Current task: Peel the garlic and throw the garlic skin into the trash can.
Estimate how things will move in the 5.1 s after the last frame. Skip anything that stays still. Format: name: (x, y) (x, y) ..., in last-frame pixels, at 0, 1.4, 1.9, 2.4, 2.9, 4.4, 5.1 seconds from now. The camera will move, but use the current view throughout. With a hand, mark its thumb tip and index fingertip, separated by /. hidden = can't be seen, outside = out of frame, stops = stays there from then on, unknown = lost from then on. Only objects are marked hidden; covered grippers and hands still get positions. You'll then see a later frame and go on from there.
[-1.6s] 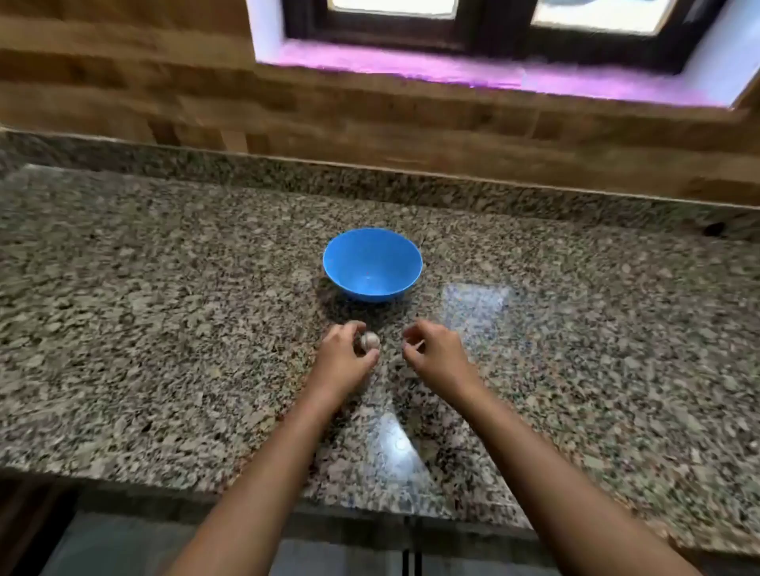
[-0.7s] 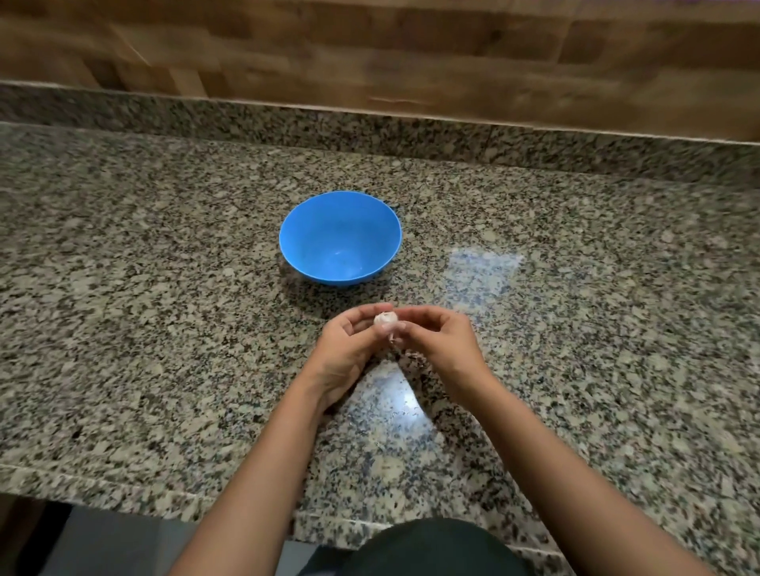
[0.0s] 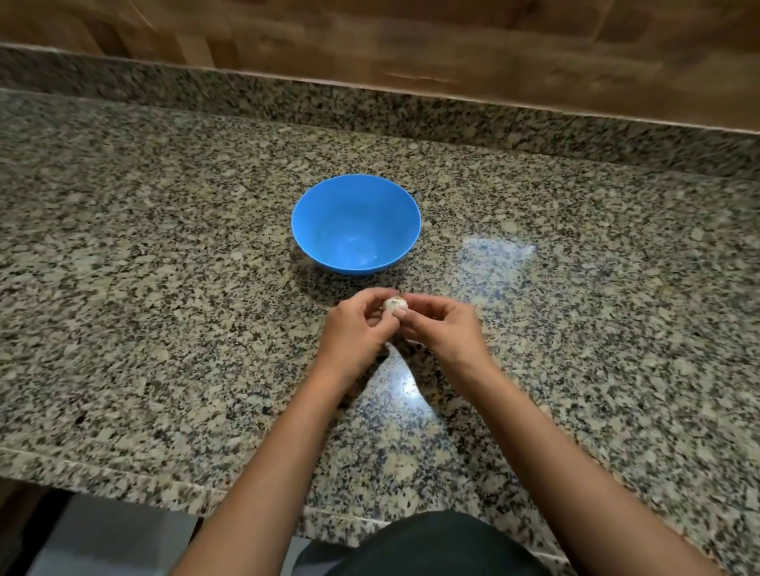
white garlic bulb: (395, 306) (371, 314) stops
small garlic clove: hidden (450, 324) (470, 349) (476, 353) (481, 356) (464, 329) (466, 354)
left hand: (399, 306)/(397, 289) (446, 349)/(445, 320) (452, 361)/(441, 316) (454, 359)/(443, 313) (451, 361)/(441, 314) (464, 336)/(461, 345) (466, 354)/(463, 348)
right hand: (396, 310)/(394, 297) (453, 321)/(446, 316) (465, 348)/(469, 348) (481, 341)/(466, 343) (481, 351)/(475, 354) (470, 337)/(466, 332) (465, 359)/(460, 352)

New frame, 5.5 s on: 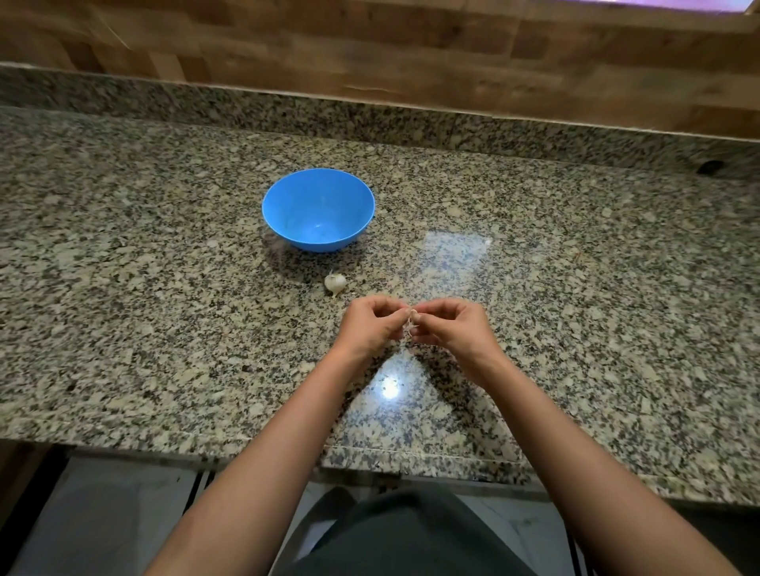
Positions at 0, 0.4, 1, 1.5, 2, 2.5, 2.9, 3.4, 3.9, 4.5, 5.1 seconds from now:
small garlic clove: (413, 315) (417, 309) (422, 308) (417, 306) (418, 303) (420, 312) (420, 312) (421, 314) (421, 309) (435, 311) (425, 313)
right hand: (413, 318)/(412, 315) (421, 310)/(418, 304) (424, 311)/(423, 308) (422, 310)/(418, 308) (418, 306)/(411, 300) (420, 316)/(420, 307) (421, 316)/(420, 306) (421, 317)/(419, 306) (419, 311)/(418, 304) (433, 313)/(429, 305) (423, 317)/(428, 308)

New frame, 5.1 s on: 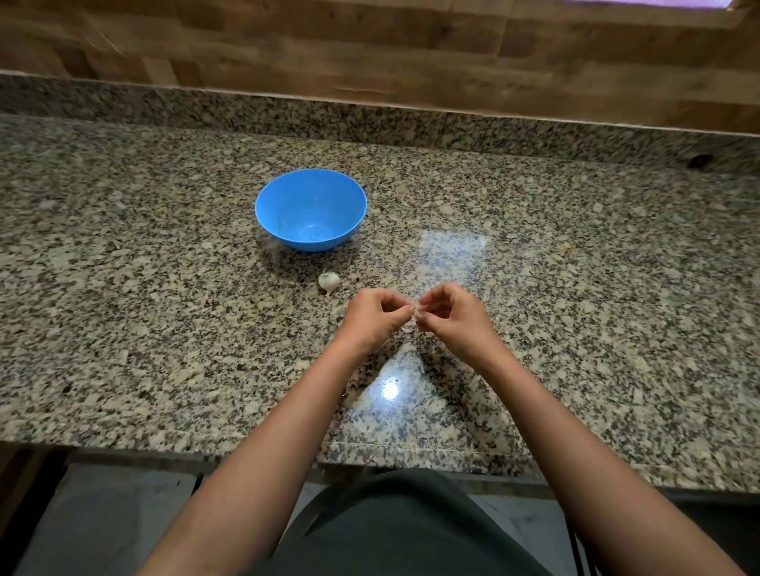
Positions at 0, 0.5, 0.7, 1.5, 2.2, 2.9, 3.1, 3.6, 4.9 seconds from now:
small garlic clove: (418, 309) (420, 306) (428, 303) (421, 305) (426, 301) (431, 298) stops
papery garlic skin pieces: (407, 327) (407, 327) (407, 327) (407, 327) (407, 327) (397, 321) (392, 329) (417, 328) (442, 329)
left hand: (414, 308)/(415, 309) (408, 303)/(408, 308) (402, 307)/(401, 309) (420, 305)/(420, 305) (411, 303)/(411, 298) (401, 332)/(392, 289) (394, 336)/(384, 292) (408, 327)/(405, 325) (415, 331)/(422, 332)
right hand: (416, 313)/(421, 304) (418, 310)/(414, 295) (428, 305)/(422, 298) (420, 312)/(430, 295) (424, 305)/(420, 296) (394, 328)/(389, 298) (399, 332)/(396, 329) (427, 323)/(422, 315) (447, 333)/(444, 327)

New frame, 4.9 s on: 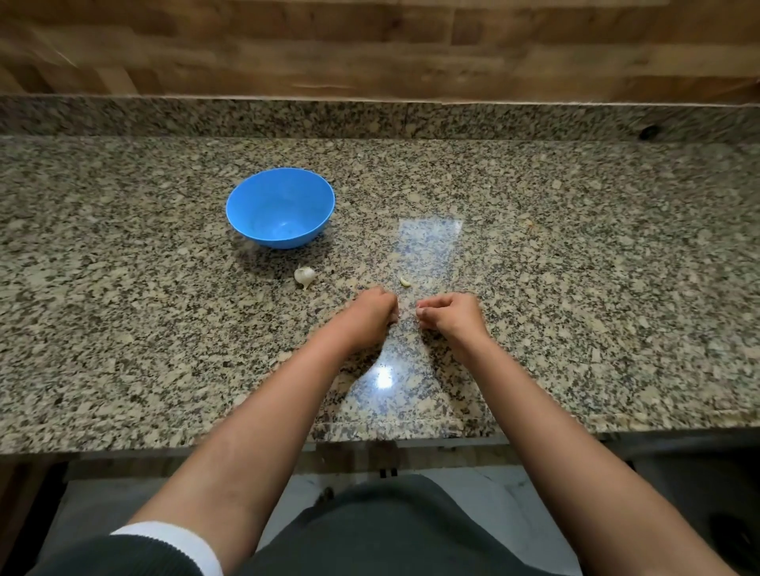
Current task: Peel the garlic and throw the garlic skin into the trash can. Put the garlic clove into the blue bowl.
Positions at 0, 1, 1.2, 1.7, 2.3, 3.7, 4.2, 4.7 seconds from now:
small garlic clove: (405, 281) hidden hidden hidden hidden hidden hidden (298, 199)
papery garlic skin pieces: (414, 310) outside outside outside outside hidden hidden hidden
left hand: (390, 315)/(396, 315) outside outside outside outside (331, 273)/(335, 278) (350, 267)/(355, 269) (287, 266)/(292, 265)
right hand: (420, 314)/(416, 308) outside outside outside outside (386, 273)/(386, 271) (399, 282)/(400, 288) (299, 201)/(293, 207)

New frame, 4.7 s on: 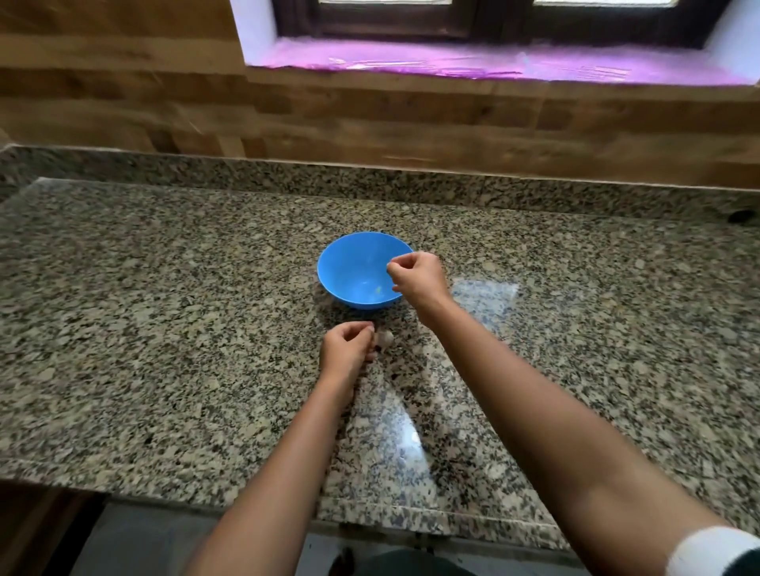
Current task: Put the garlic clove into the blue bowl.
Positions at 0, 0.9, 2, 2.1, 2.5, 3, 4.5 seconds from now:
white garlic bulb: (384, 338) (406, 340) (405, 340) (405, 340) (404, 343) (402, 341) (375, 341)
small garlic clove: (389, 267) (379, 295) stops
left hand: (369, 329)/(372, 328) (408, 351)/(402, 333) (409, 344)/(407, 334) (407, 344)/(404, 335) (407, 347)/(409, 335) (406, 347)/(408, 335) (426, 362)/(423, 361)
right hand: (389, 269)/(385, 275) (411, 341)/(406, 338) (402, 338)/(410, 338) (400, 338)/(409, 338) (402, 345)/(406, 338) (404, 337)/(406, 338) (433, 368)/(431, 365)

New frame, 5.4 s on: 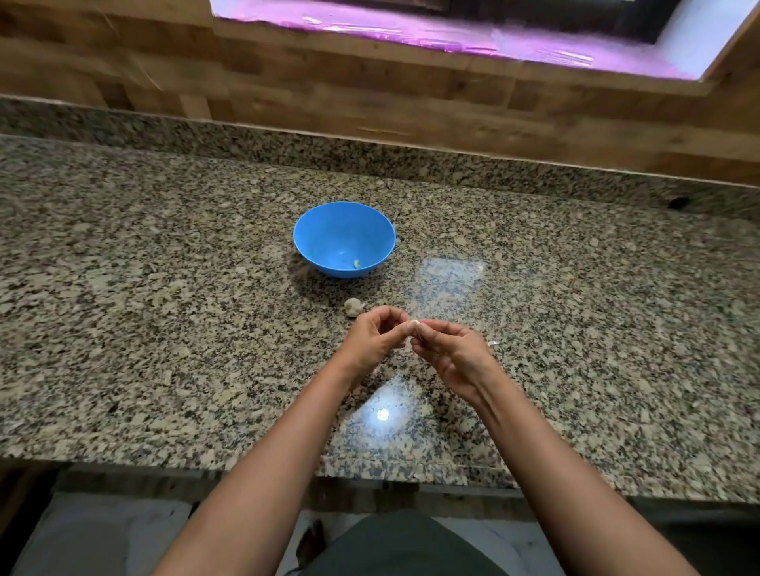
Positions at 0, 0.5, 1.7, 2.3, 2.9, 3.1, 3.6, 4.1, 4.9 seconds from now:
left hand: (417, 326)/(414, 327) (408, 352)/(400, 348) (404, 327)/(402, 331) (407, 327)/(406, 330) (401, 318)/(408, 334) (395, 318)/(399, 333) (410, 331)/(410, 329) (413, 329)/(413, 324) (415, 330)/(413, 324)

